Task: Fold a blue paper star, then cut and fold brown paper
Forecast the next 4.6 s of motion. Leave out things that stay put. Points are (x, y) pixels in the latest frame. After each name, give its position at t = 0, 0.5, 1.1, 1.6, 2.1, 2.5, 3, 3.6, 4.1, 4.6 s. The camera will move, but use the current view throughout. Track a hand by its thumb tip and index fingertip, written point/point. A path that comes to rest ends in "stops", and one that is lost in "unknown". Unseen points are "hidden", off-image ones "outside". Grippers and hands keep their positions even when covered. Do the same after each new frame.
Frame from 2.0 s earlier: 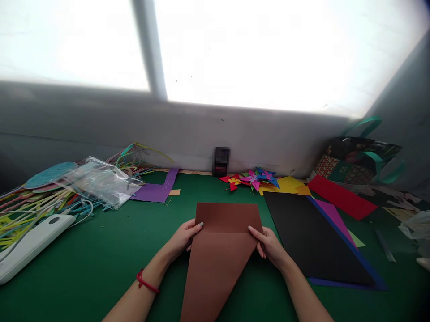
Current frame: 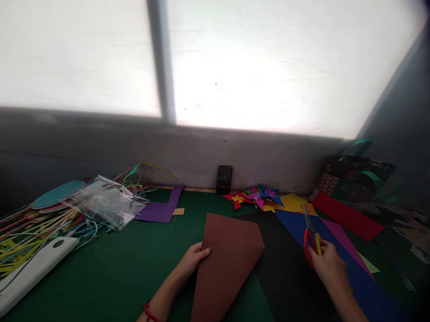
brown folded paper: (225, 259) (226, 260) (228, 263) (227, 266) (221, 247) (220, 231) (212, 226) (211, 192) (206, 175) (215, 181)
red and yellow scissors: (311, 236) (281, 248) (301, 246) (283, 251) (285, 250) (283, 251) (268, 254) (261, 257) (251, 268) (252, 268)
black paper sheet: (286, 267) (290, 261) (318, 262) stops
left hand: (212, 247)/(220, 244) (211, 246)/(219, 243) (212, 248)/(219, 245) (211, 254)/(219, 251) (208, 263)/(211, 252) (222, 248)/(227, 253) (219, 244)/(219, 245) (217, 214)/(217, 215) (214, 197)/(215, 195) (225, 204)/(223, 195)
right hand: (308, 245)/(317, 243) (287, 257)/(285, 249) (287, 238)/(292, 245) (270, 246)/(277, 249) (268, 243)/(276, 248) (265, 244)/(274, 246) (254, 248)/(260, 251) (255, 250)/(252, 259) (245, 261)/(245, 273) (245, 259)/(246, 272)

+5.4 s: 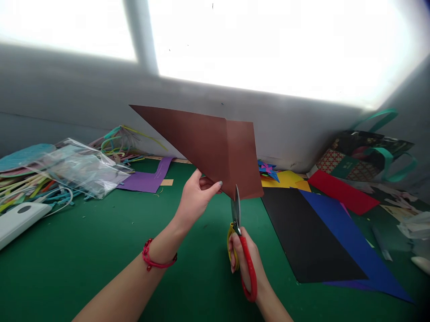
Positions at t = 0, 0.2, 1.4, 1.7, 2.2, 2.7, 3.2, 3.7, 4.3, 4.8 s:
brown folded paper: (205, 145) (204, 145) (207, 146) (209, 146) (207, 147) (207, 148) (206, 148) (203, 151) (218, 159) (218, 159)
left hand: (221, 182)/(218, 170) (221, 182)/(218, 169) (221, 184)/(221, 176) (222, 184)/(221, 177) (222, 184)/(222, 179) (222, 184)/(222, 179) (222, 183)/(222, 179) (217, 177)/(216, 182) (228, 189)/(227, 192) (229, 191)/(228, 194)

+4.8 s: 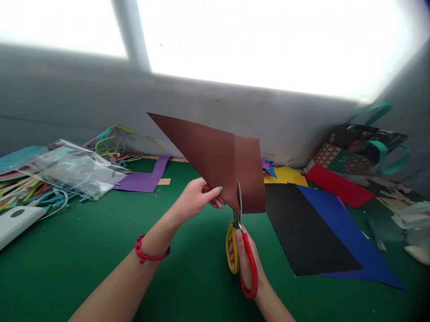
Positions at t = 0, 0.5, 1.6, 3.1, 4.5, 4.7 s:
brown folded paper: (213, 157) (213, 157) (223, 165) (224, 168) (219, 164) (221, 164)
left hand: (224, 188)/(224, 191) (224, 188)/(225, 194) (232, 197)/(233, 201) (219, 178)/(221, 187) (214, 178)/(216, 183) (217, 180)/(215, 187)
right hand: (236, 229)/(231, 241) (234, 231)/(232, 243) (240, 224)/(236, 233) (241, 224)/(240, 241) (232, 228)/(243, 222) (235, 225)/(243, 219)

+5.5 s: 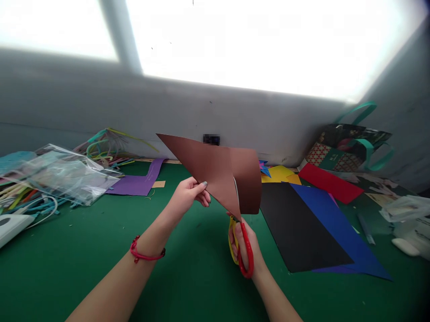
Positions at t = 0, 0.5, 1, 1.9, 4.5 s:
brown folded paper: (212, 168) (219, 174) (219, 177) (219, 179) (227, 195)
red and yellow scissors: (240, 233) (243, 235) (241, 235) (244, 242) (245, 259)
left hand: (209, 183)/(205, 189) (215, 188)/(215, 192) (209, 188)/(210, 191) (217, 191)/(218, 203) (224, 209)/(222, 225)
right hand: (236, 223)/(229, 227) (243, 221)/(231, 232) (243, 226)/(223, 230) (238, 223)/(233, 236) (239, 224)/(231, 226)

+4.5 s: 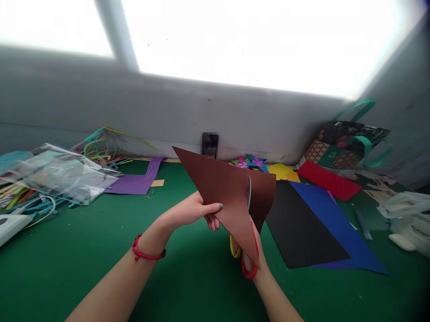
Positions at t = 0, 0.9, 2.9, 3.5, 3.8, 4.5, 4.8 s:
brown folded paper: (226, 193) (226, 195) (230, 197) (227, 193) (212, 190) (193, 178) (194, 179)
red and yellow scissors: (245, 256) (244, 259) hidden (245, 255) (241, 222) (224, 223) (254, 211)
left hand: (224, 207)/(221, 222) (224, 207)/(219, 225) (228, 210)/(223, 229) (226, 202)/(223, 217) (208, 195)/(210, 195) (196, 185)/(198, 187) (196, 186)/(198, 186)

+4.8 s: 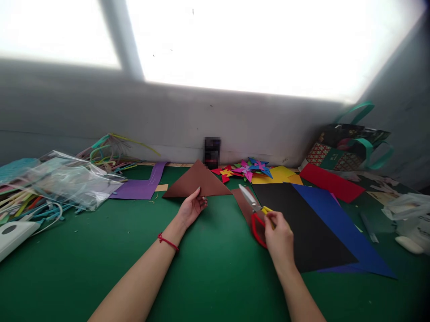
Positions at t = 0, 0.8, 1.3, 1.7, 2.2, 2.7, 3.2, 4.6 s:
brown folded paper: (198, 183) (203, 186) (204, 186) (204, 185) (203, 185) (201, 187) (198, 205) (245, 194)
red and yellow scissors: (259, 215) (281, 215) (282, 211) (279, 214) (286, 221) stops
brown paper strip: (247, 212) (247, 212) (247, 212) (247, 212) (249, 205) (259, 209) (259, 209) hidden
left hand: (200, 190)/(202, 191) (204, 192)/(206, 193) (206, 193)/(208, 193) (205, 193)/(208, 193) (206, 192)/(208, 193) (208, 196)/(212, 200) (209, 213)/(216, 223) (199, 220)/(207, 218)
right hand: (267, 218)/(267, 217) (291, 217)/(293, 218) (289, 214)/(292, 214) (285, 217)/(286, 218) (244, 220)/(248, 208) (252, 216)/(246, 213) (236, 222)/(234, 228) (256, 209)/(249, 216)

